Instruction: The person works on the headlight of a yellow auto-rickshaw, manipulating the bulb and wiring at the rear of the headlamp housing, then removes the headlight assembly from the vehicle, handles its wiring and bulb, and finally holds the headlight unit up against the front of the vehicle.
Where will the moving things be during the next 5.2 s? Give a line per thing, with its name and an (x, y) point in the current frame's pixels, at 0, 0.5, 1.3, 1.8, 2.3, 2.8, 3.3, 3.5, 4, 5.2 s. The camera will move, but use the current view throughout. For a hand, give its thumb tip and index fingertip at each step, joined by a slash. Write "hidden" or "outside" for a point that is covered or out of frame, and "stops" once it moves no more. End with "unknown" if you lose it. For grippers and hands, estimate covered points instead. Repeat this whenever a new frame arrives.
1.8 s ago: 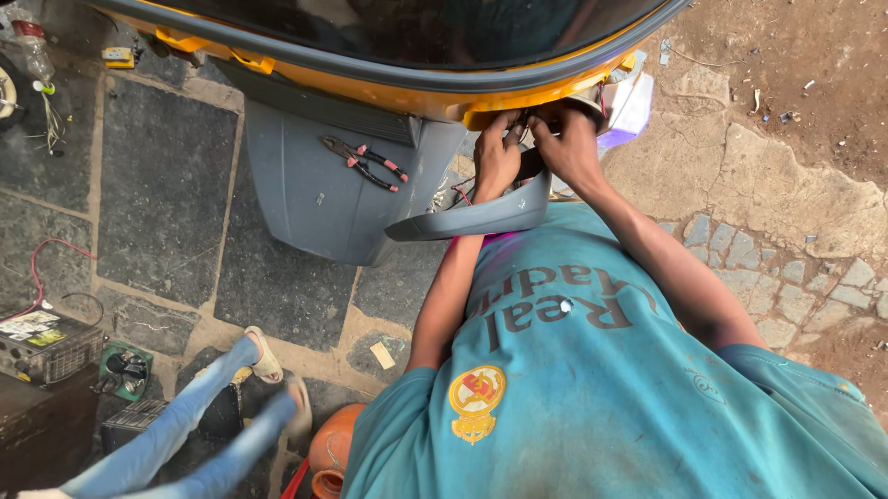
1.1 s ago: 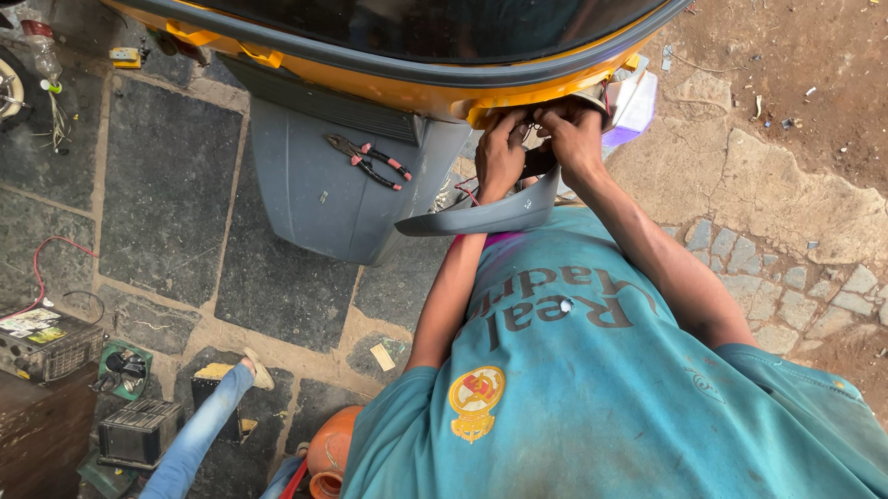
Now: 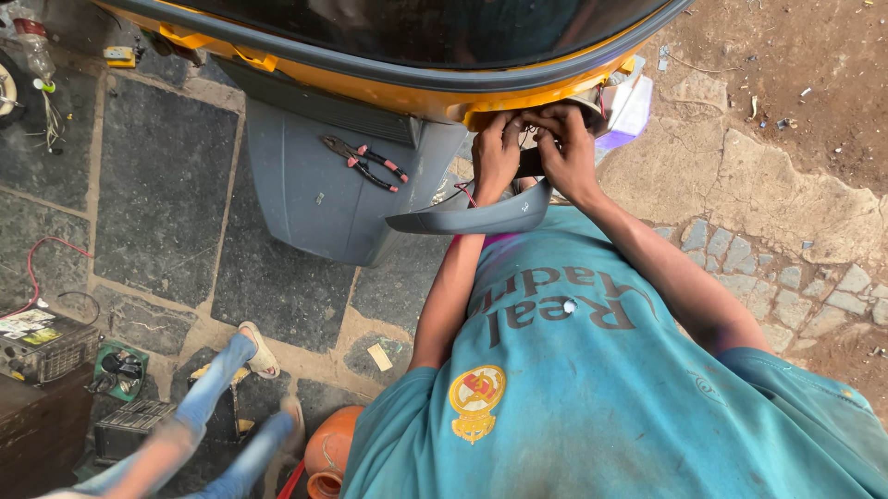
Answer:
grey headlight housing: (486, 216) (480, 217) (495, 218) (502, 215) (492, 217) (497, 221) (491, 226) (488, 226) (490, 218) (503, 206)
left hand: (519, 117)/(522, 112) (521, 121)/(517, 111) (524, 126)/(513, 109) (531, 123)/(517, 112) (531, 121)/(531, 108) (531, 124)/(537, 120) (519, 131)/(520, 129) (518, 129)/(519, 127) (517, 119)/(519, 112) (531, 106)/(523, 94)
right hand: (546, 130)/(551, 116) (537, 133)/(524, 106) (535, 122)/(519, 102) (528, 119)/(510, 90) (548, 137)/(539, 109) (553, 125)/(545, 103) (537, 136)/(525, 120) (542, 144)/(524, 123) (536, 125)/(522, 104) (554, 115)/(539, 96)

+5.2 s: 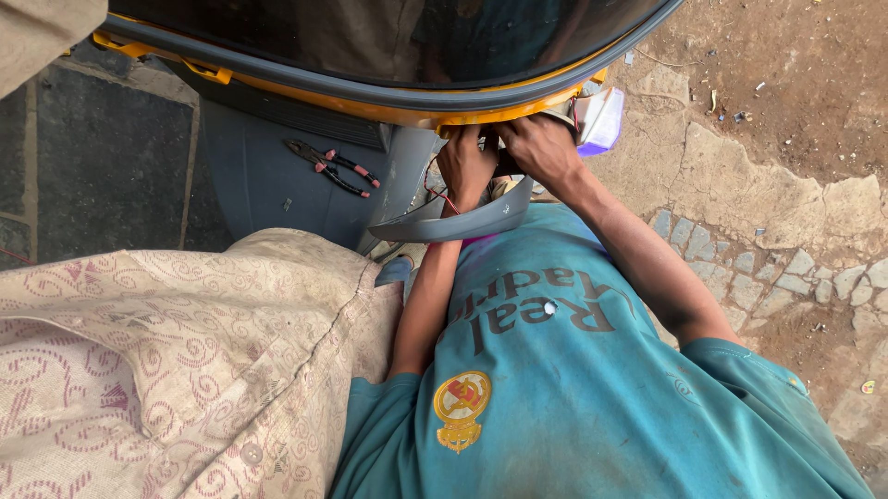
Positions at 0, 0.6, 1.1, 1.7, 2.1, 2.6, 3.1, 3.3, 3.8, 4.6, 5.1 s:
grey headlight housing: (468, 223) (465, 226) (460, 223) (455, 227) (461, 235) (458, 238) (456, 242) (455, 239) (461, 251) (457, 247) (458, 256)
headlight wires with connector: hidden hidden (499, 142) (503, 136) (510, 139) hidden hidden hidden hidden (489, 163) (493, 159)
left hand: (491, 130)/(483, 119) (500, 134)/(496, 123) (494, 124)/(495, 115) (494, 128)/(494, 123) (497, 138)/(500, 134) (500, 144)/(501, 137) (498, 152)/(500, 147) (498, 153)/(500, 149) (497, 156)/(499, 151) (462, 147)/(465, 140) (464, 164)/(463, 151)
right hand: (512, 140)/(497, 122) (518, 136)/(506, 123) (516, 131)/(508, 123) (503, 118)/(498, 110) (504, 115)/(502, 105) (510, 135)/(505, 127) (502, 134)/(501, 128) (501, 138)/(500, 134) (512, 143)/(508, 138) (505, 173)/(505, 165) (497, 200)/(499, 170)

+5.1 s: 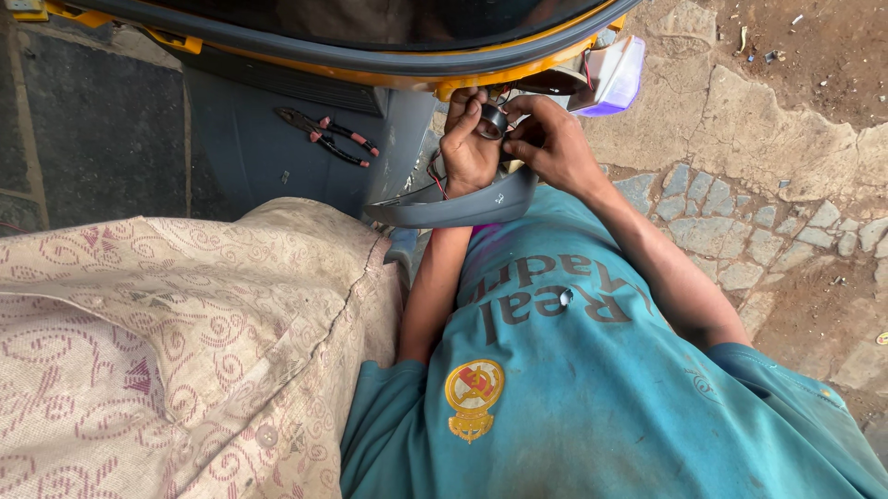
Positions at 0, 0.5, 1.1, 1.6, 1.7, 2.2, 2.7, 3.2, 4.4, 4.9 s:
grey headlight housing: (468, 209) (493, 224) (489, 278) (498, 277) (498, 278) (503, 262) (505, 259) (494, 271) (504, 214) (500, 192)
black tape roll: (491, 122) (535, 115) (542, 174) (554, 171) (558, 174) (562, 164) (529, 150) (526, 172) (522, 168) (523, 150)
headlight wires with connector: (505, 103) (516, 91) (520, 134) (520, 134) (520, 134) hidden hidden hidden hidden hidden
left hand: (473, 109)/(472, 94) (527, 116)/(540, 87) (524, 166)/(540, 148) (536, 165)/(554, 145) (540, 164)/(555, 145) (549, 148)/(556, 140) (521, 139)/(530, 117) (513, 164)/(525, 141) (478, 130)/(501, 150) (483, 114)/(506, 124)
right hand: (509, 147)/(511, 114) (546, 132)/(548, 125) (552, 189)/(557, 180) (563, 184)/(567, 176) (568, 191)/(572, 183) (581, 208)/(583, 205) (583, 214)/(579, 202) (536, 190)/(526, 175) (531, 169)/(537, 179) (530, 153)/(535, 168)

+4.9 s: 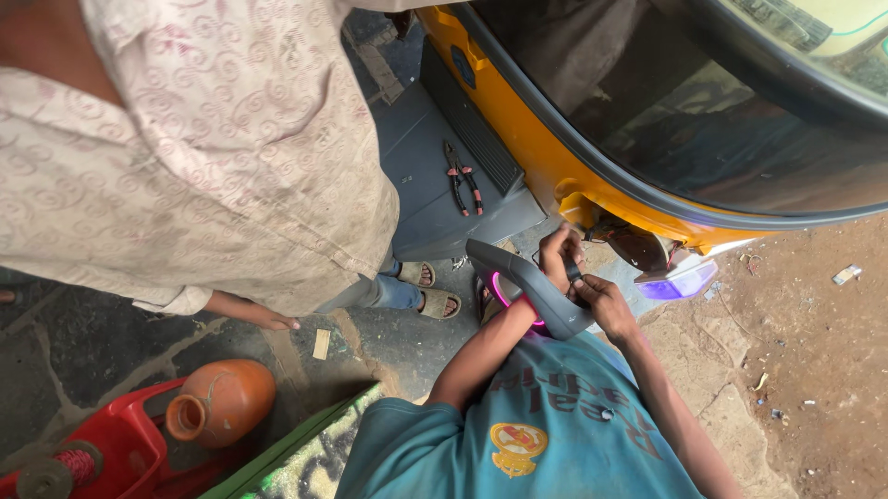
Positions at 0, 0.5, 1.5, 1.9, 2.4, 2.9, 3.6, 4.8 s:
grey headlight housing: (530, 287) (513, 288) (491, 269) (485, 270) (476, 272) (471, 270) (494, 268) (467, 270)
black tape roll: (572, 270) (555, 272) (547, 248) hidden hidden hidden hidden hidden
left hand: (565, 219)/(575, 240) (551, 227)/(554, 251) (553, 233)/(553, 227) (578, 214)/(568, 228) (574, 225)/(574, 223) (573, 223)/(570, 212) (585, 215)/(581, 212) (557, 213)/(561, 206)
right hand: (575, 278)/(570, 294) (559, 287)/(556, 300) (503, 273)/(503, 282) (569, 249)/(562, 250) (514, 432)/(509, 436) (516, 446)/(514, 473) (592, 435)/(599, 476) (576, 221)/(572, 222)

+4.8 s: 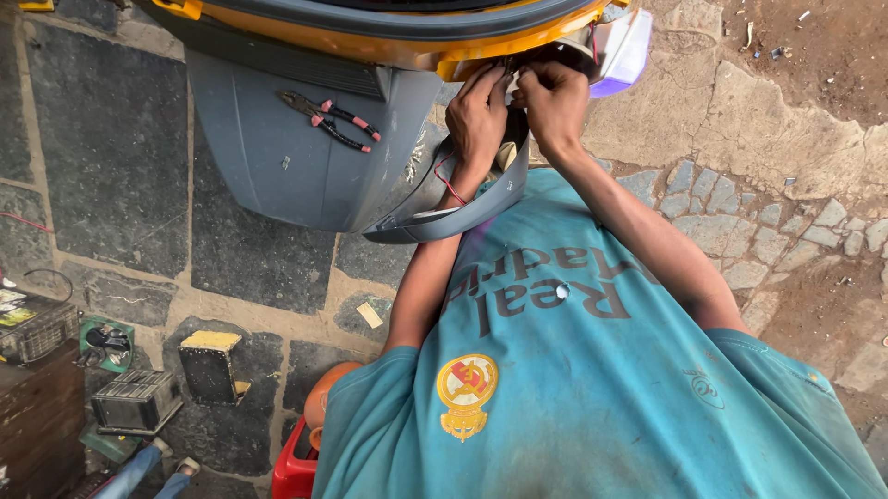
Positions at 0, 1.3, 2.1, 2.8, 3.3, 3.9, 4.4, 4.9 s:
grey headlight housing: (461, 211) (458, 213) (452, 209) (454, 202) (460, 198) (460, 187) stops
headlight wires with connector: (512, 80) (515, 87) (518, 98) (510, 86) hidden hidden hidden hidden
left hand: (501, 78)/(500, 65) (506, 80)/(499, 62) (505, 84)/(509, 69) (500, 75)/(495, 57) (497, 72)/(476, 49) (498, 71)/(467, 28) (492, 75)/(491, 59) (481, 74)/(480, 42)
right hand: (527, 69)/(522, 71) (518, 63)/(514, 55) (516, 72)/(505, 68) (522, 68)/(510, 68) (520, 85)/(497, 62) (517, 74)/(505, 60) (520, 81)/(511, 72) (506, 90)/(495, 63)

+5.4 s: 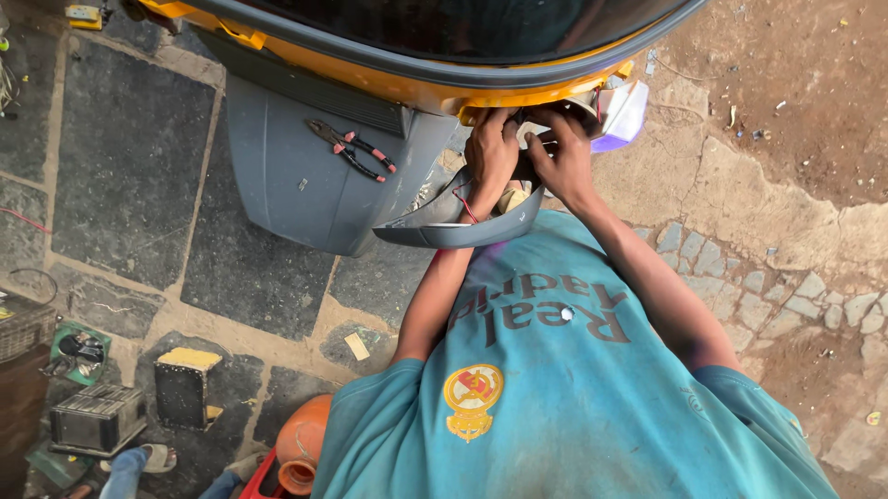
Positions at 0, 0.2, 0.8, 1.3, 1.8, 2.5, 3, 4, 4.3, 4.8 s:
grey headlight housing: (472, 226) (473, 223) (468, 223) (471, 221) (473, 223) (468, 227) (470, 210) (470, 202) stops
left hand: (512, 120)/(515, 104) (512, 119)/(516, 105) (517, 124)/(517, 109) (520, 120)/(522, 108) (523, 123)/(525, 110) (517, 119)/(521, 111) (506, 118)/(511, 96) (504, 102)/(503, 92) (506, 104)/(509, 96) (508, 100)/(513, 86)
right hand: (532, 136)/(536, 113) (527, 126)/(528, 110) (527, 121)/(525, 120) (542, 117)/(536, 114) (538, 107)/(537, 105) (540, 134)/(523, 108) (525, 108)/(509, 102) (526, 99)/(517, 83) (531, 98)/(529, 100) (530, 107)/(519, 88)

